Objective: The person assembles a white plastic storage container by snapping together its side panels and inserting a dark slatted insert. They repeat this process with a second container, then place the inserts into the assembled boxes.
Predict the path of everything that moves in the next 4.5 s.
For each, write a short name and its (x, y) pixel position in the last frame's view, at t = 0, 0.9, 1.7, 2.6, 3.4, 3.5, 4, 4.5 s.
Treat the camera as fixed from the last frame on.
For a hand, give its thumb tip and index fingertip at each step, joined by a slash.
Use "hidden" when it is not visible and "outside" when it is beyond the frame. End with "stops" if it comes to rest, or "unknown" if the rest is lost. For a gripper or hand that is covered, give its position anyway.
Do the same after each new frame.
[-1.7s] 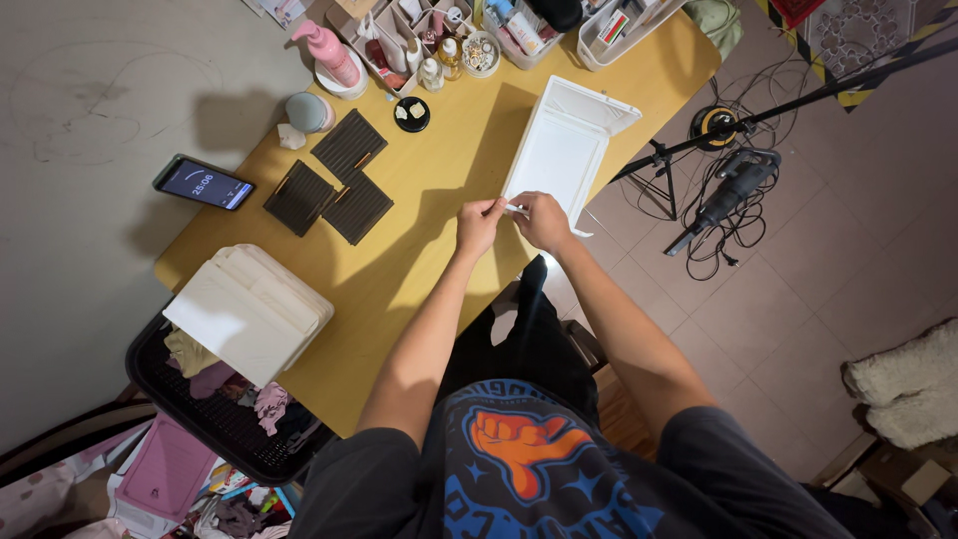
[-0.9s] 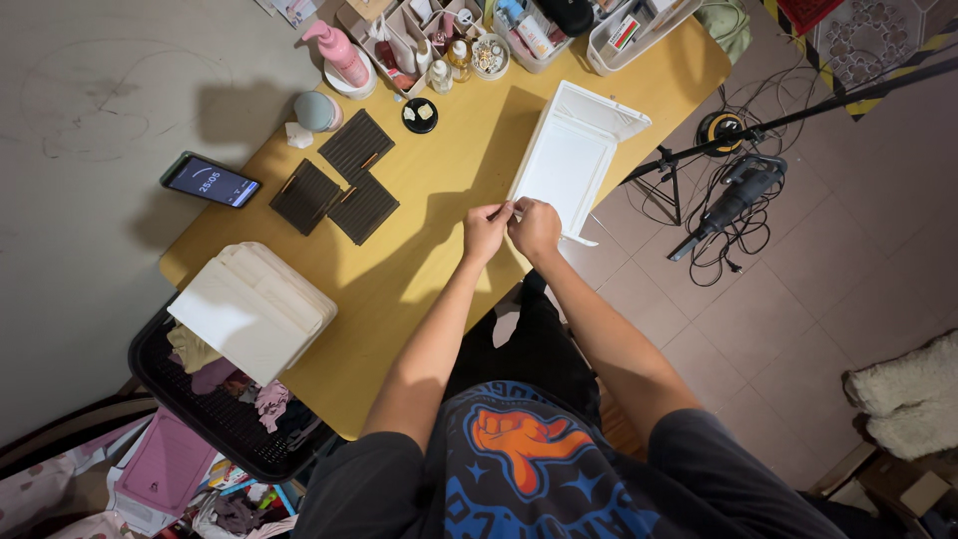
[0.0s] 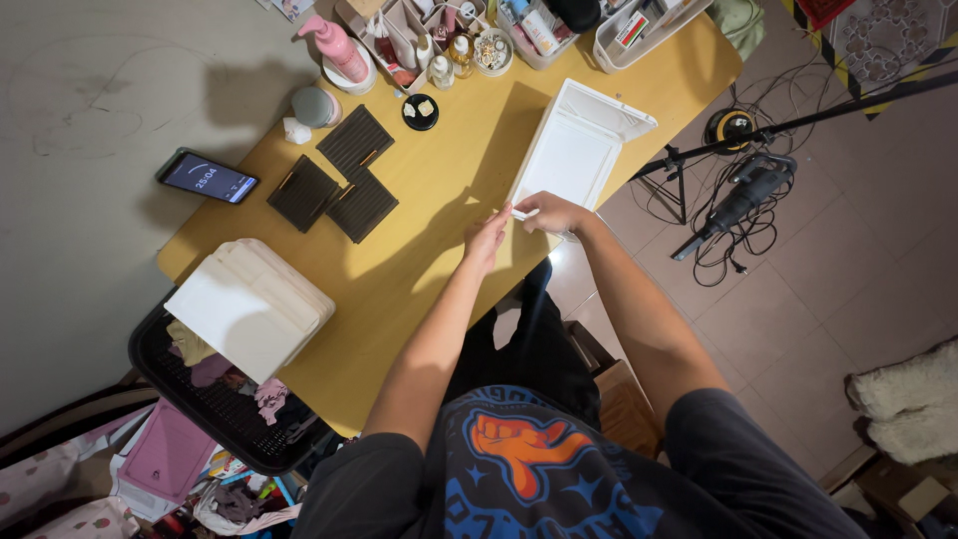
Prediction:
white plastic storage container: (575, 156) (569, 152) (548, 170) (502, 180) stops
left hand: (509, 208)/(506, 211) (504, 208)/(506, 211) (549, 233)/(527, 214) (446, 206)/(432, 188) (487, 177)/(470, 167) (478, 170)/(471, 168) (469, 166)/(468, 178) (477, 181)/(470, 166)
right hand: (529, 229)/(520, 214) (528, 231)/(521, 203) (612, 142)/(618, 114) (575, 198)/(575, 180) (512, 180)/(518, 162) (511, 171)/(517, 154) (510, 156)/(514, 147) (517, 174)/(515, 161)

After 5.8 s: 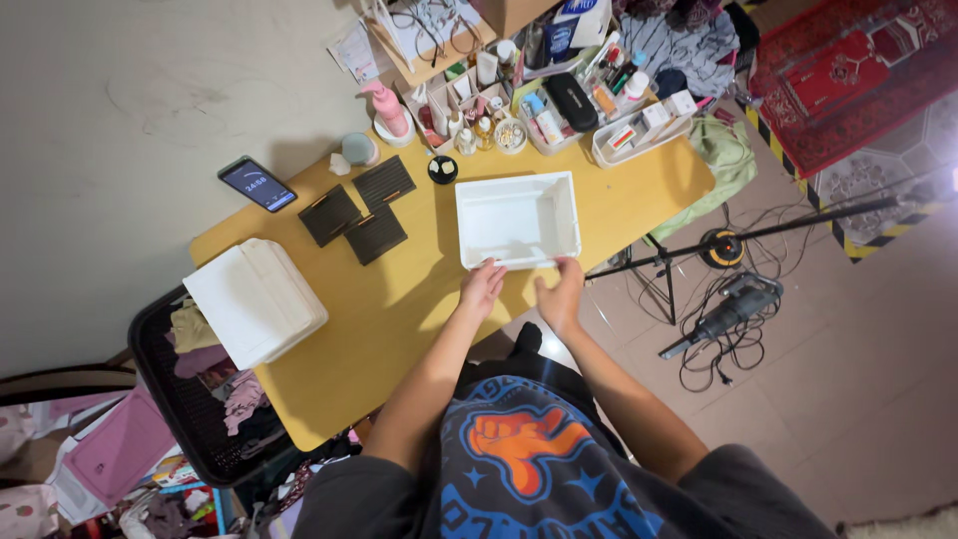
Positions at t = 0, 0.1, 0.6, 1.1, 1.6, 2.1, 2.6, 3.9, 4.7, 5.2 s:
left hand: (491, 259)/(494, 256) (493, 258)/(495, 256) (452, 270)/(454, 269) (469, 260)/(470, 269) (467, 258)/(468, 266) (468, 256)/(469, 264) (467, 256)/(461, 250) (580, 254)/(578, 256) (579, 255)/(578, 254) (484, 246)/(476, 224)
right hand: (540, 277)/(557, 259) (525, 276)/(530, 250) (484, 270)/(484, 264) (481, 273)/(479, 270) (476, 273)/(480, 274) (478, 274)/(482, 275) (494, 275)/(494, 255) (586, 254)/(584, 249) (585, 252)/(584, 247) (571, 257)/(584, 236)

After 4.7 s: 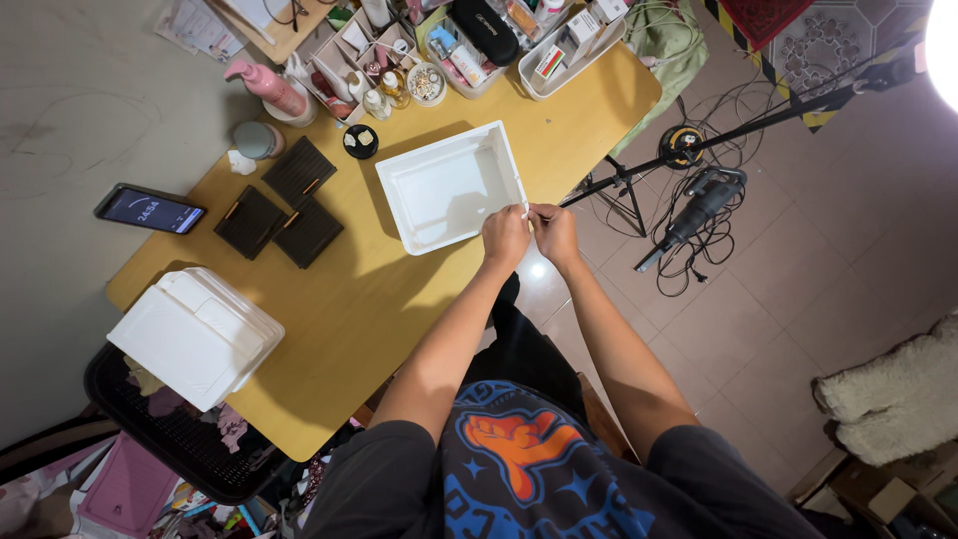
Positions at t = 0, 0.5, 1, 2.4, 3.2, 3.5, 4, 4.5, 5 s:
left hand: (525, 215)/(524, 213) (418, 234)/(404, 211) (407, 246)/(407, 265) (406, 251)/(415, 252) (496, 263)/(491, 253) (522, 238)/(515, 219) (524, 221)/(521, 215) (520, 223)/(521, 216) (524, 242)/(512, 229)
right hand: (530, 212)/(528, 205) (514, 223)/(524, 197) (450, 284)/(447, 269) (414, 265)/(412, 258) (545, 231)/(544, 226) (556, 215)/(547, 203) (537, 212)/(531, 201) (535, 214)/(528, 204) (539, 207)/(534, 206)

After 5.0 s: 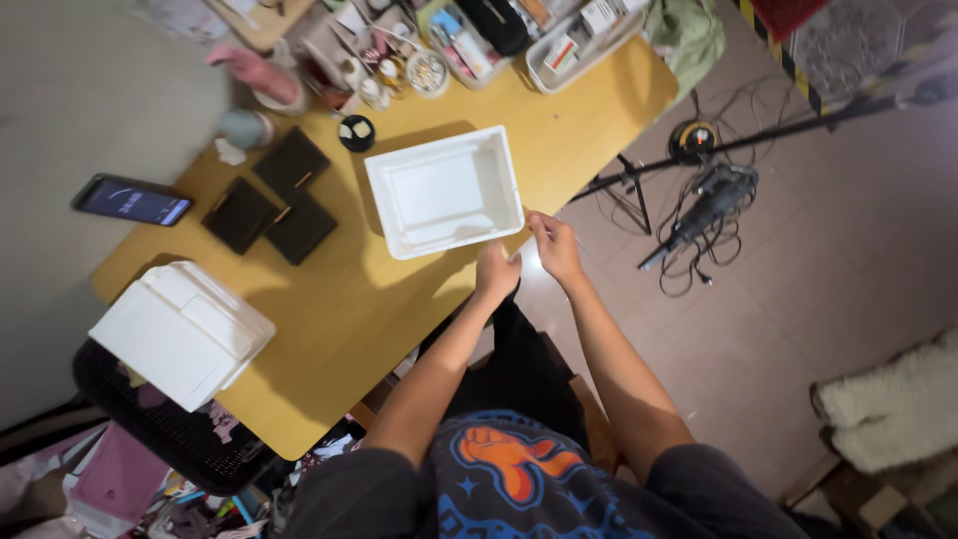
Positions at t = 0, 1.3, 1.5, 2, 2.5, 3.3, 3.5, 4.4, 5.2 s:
white plastic storage container: (446, 192) (435, 215) (433, 216) (434, 229) (434, 241) (422, 231) (428, 222) (437, 222) (439, 237)
left hand: (518, 252)/(506, 238) (389, 267)/(381, 250) (379, 262)/(390, 267) (368, 270)/(385, 291) (363, 265)/(386, 280) (343, 252)/(331, 242) (339, 231)/(328, 221) (407, 283)/(406, 266) (432, 301)/(423, 285)
right hand: (534, 218)/(529, 215) (501, 231)/(499, 219) (496, 231)/(497, 219) (492, 224)/(486, 210) (436, 183)/(462, 188) (459, 217)/(495, 179) (465, 245)/(504, 224) (464, 231)/(464, 209) (463, 239)/(456, 208)

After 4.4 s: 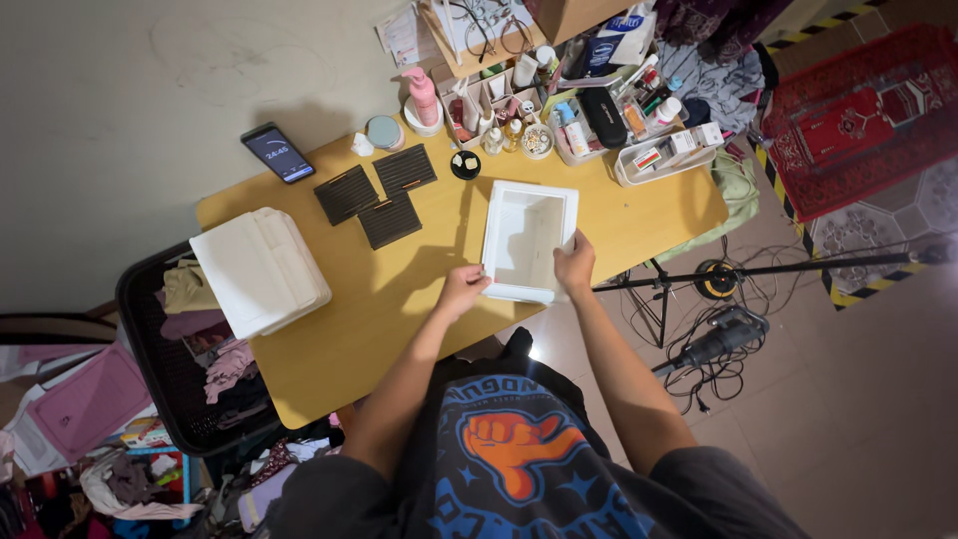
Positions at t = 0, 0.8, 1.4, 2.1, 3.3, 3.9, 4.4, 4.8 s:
dark translucent slatted insert: (389, 219) (389, 219) (389, 219) (389, 219) (398, 195) (464, 206) (503, 241) (525, 273)
left hand: (490, 280)/(492, 268) (505, 304)/(498, 291) (443, 298)/(435, 290) (371, 252)/(357, 252) (364, 238)/(349, 233) (420, 252)/(403, 228) (458, 227)/(444, 208) (507, 248)/(511, 241)
right hand: (558, 250)/(563, 233) (557, 254)/(560, 228) (531, 253)/(558, 221) (404, 244)/(406, 237) (389, 205)/(400, 189) (484, 207)/(497, 194) (531, 223)/(539, 204) (535, 250)/(523, 228)

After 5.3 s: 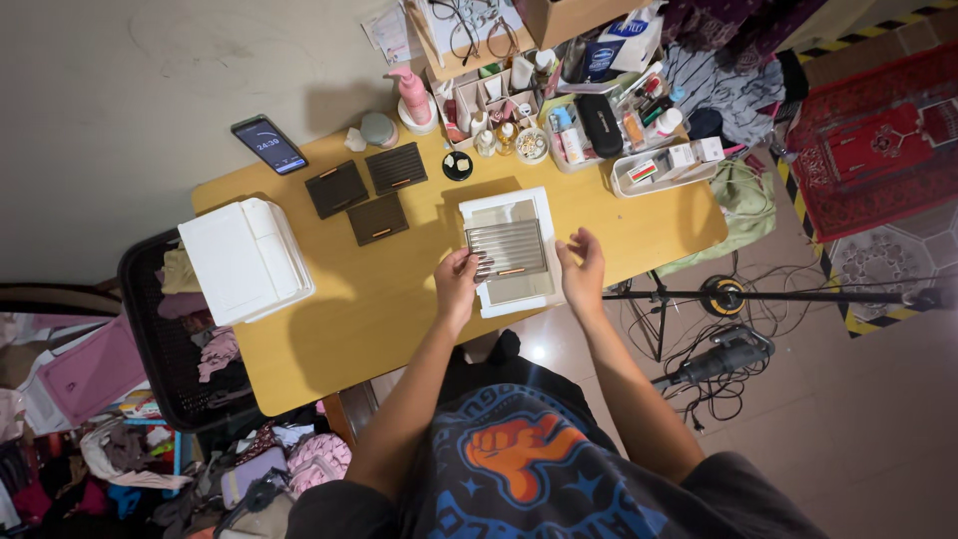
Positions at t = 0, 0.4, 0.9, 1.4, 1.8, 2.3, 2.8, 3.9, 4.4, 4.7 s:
white plastic storage container: (510, 253) (510, 253) (510, 253) (525, 240) (522, 242) (525, 239) stops
dark translucent slatted insert: (506, 250) (512, 230) (519, 223) stops
left hand: (474, 256)/(475, 250) (478, 233)/(479, 228) (482, 220)/(475, 213) (472, 203)/(479, 209) (473, 205)/(481, 206) (479, 205)/(485, 203) (477, 208)/(484, 207) (478, 212)/(486, 216) stops
right hand: (560, 244)/(579, 228) (534, 242)/(532, 247) (543, 217)/(535, 220) (545, 212)/(537, 219) (543, 209)/(535, 216) (541, 212)/(534, 217) (519, 207)/(520, 208) (520, 210)/(520, 211) (520, 209)/(519, 215) (520, 212)/(518, 225)

